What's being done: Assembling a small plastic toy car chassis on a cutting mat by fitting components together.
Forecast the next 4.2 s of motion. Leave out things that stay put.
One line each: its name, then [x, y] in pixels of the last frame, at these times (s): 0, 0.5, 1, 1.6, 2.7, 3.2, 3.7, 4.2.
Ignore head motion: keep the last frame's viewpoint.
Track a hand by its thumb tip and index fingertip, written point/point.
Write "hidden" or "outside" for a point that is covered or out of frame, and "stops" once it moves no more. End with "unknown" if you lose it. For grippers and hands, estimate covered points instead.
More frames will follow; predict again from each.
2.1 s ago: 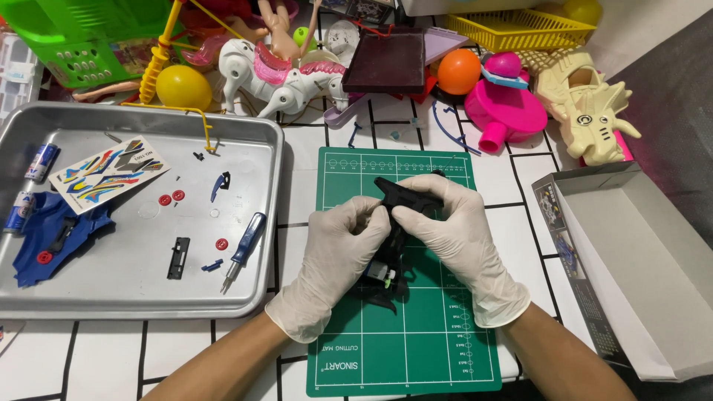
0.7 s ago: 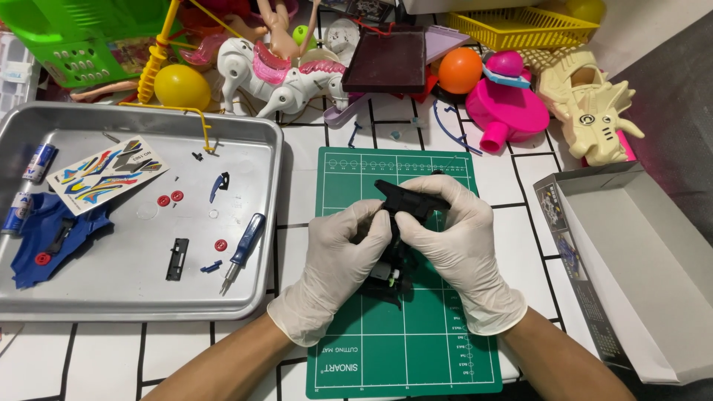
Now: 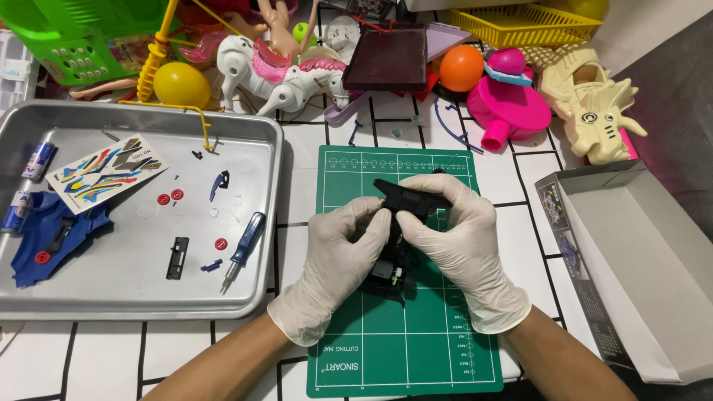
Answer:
black toy car chassis: [393, 242] [388, 237] [388, 238] [393, 241] [389, 236] [389, 238] [382, 230] [379, 230]
left hand: [385, 216]/[395, 216] [378, 204]/[386, 209] [380, 205]/[388, 211] [380, 208]/[395, 212] [382, 204]/[386, 210] [383, 204]/[389, 214] [371, 193]/[373, 211] [368, 194]/[374, 206]
right hand: [393, 212]/[402, 184] [401, 204]/[402, 199] [397, 203]/[404, 204] [411, 206]/[417, 220] [403, 209]/[421, 165] [400, 209]/[412, 170] [477, 156]/[486, 133] [444, 171]/[442, 158]

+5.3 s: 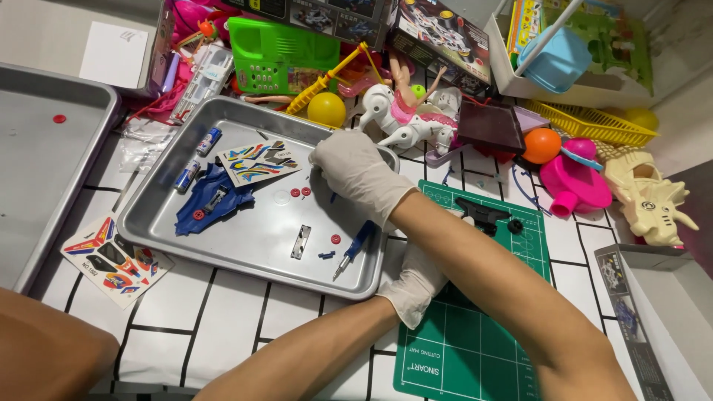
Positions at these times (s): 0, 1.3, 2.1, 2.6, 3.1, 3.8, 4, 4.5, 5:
black toy car chassis: [472, 237] [492, 269] [493, 270] [495, 271] [493, 271] [489, 273] [486, 273] stops
left hand: [456, 227]/[457, 237] [487, 240]/[486, 243] [488, 242]/[488, 242] [489, 243]/[487, 242] [489, 243]/[488, 242] [488, 245]/[486, 246] [484, 241]/[485, 243] [487, 241]/[485, 240] [491, 242]/[487, 241]
right hand: [323, 171]/[325, 163] [521, 244]/[523, 223] [521, 247]/[524, 223] [527, 243]/[522, 225] [523, 240]/[515, 229] [512, 242]/[503, 232] [513, 241]/[498, 230] [506, 245]/[503, 235] [505, 244]/[504, 237]

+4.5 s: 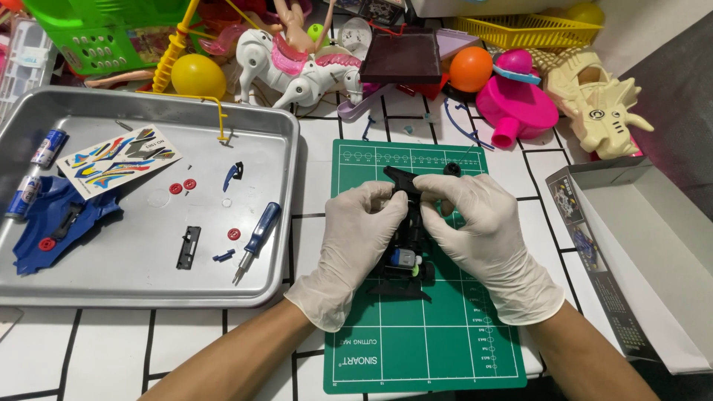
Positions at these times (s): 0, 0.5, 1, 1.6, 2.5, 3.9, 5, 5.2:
left hand: [405, 196]/[406, 195] [410, 196]/[408, 195] [410, 198]/[406, 196] [413, 199]/[406, 199] [411, 204]/[405, 199] [410, 191]/[408, 180] [402, 192]/[400, 185] [393, 187]/[394, 179]

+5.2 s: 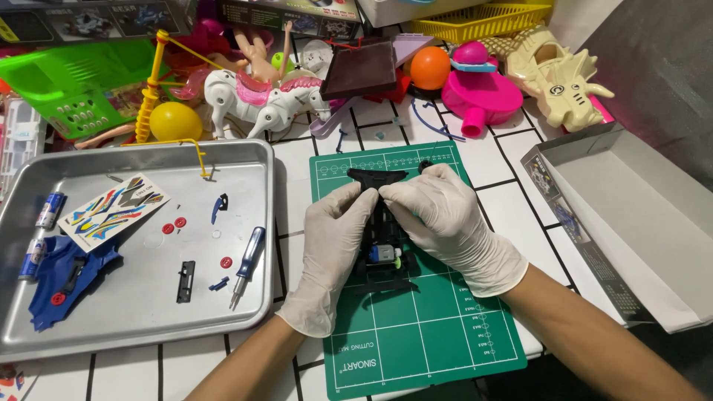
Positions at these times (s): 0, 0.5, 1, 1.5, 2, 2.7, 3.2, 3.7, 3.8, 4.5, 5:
left hand: [368, 193]/[369, 185] [369, 181]/[363, 178] [366, 177]/[373, 215] [372, 172]/[390, 198] [371, 196]/[372, 218] [378, 193]/[385, 213] [378, 187]/[390, 204] [376, 186]/[391, 195] [373, 192]/[384, 201] [378, 190]/[386, 191] [375, 186]/[391, 192]
right hand: [390, 190]/[380, 192] [388, 187]/[379, 186] [389, 184]/[380, 175] [392, 189]/[386, 174] [399, 192]/[383, 174] [395, 193]/[380, 174] [398, 190]/[380, 172] [394, 191]/[381, 169] [394, 191]/[381, 169] [391, 190]/[379, 164] [393, 191]/[385, 164]

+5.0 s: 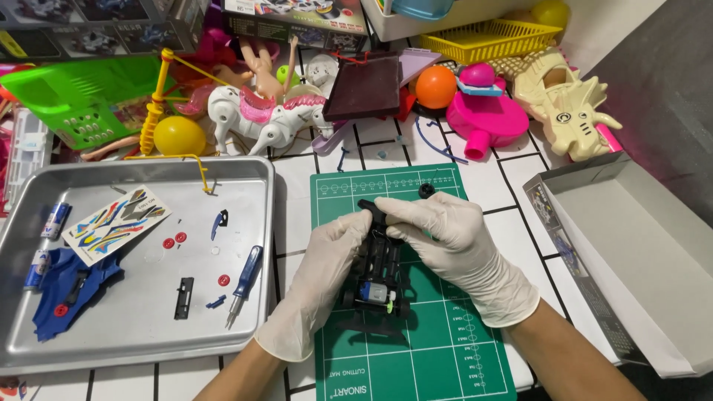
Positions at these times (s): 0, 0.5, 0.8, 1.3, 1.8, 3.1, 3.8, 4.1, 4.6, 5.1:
left hand: [373, 214]/[389, 218] [369, 214]/[377, 232] [367, 211]/[359, 243] [367, 209]/[357, 240] [365, 211]/[372, 230] [381, 220]/[384, 220] stops
right hand: [390, 222]/[382, 198] [394, 222]/[375, 226] [407, 230]/[375, 230] [390, 220]/[372, 221] [386, 223]/[370, 225] [395, 219]/[379, 227] [400, 217]/[375, 226] [402, 215]/[375, 227] [403, 216]/[377, 228] [392, 216]/[376, 225]

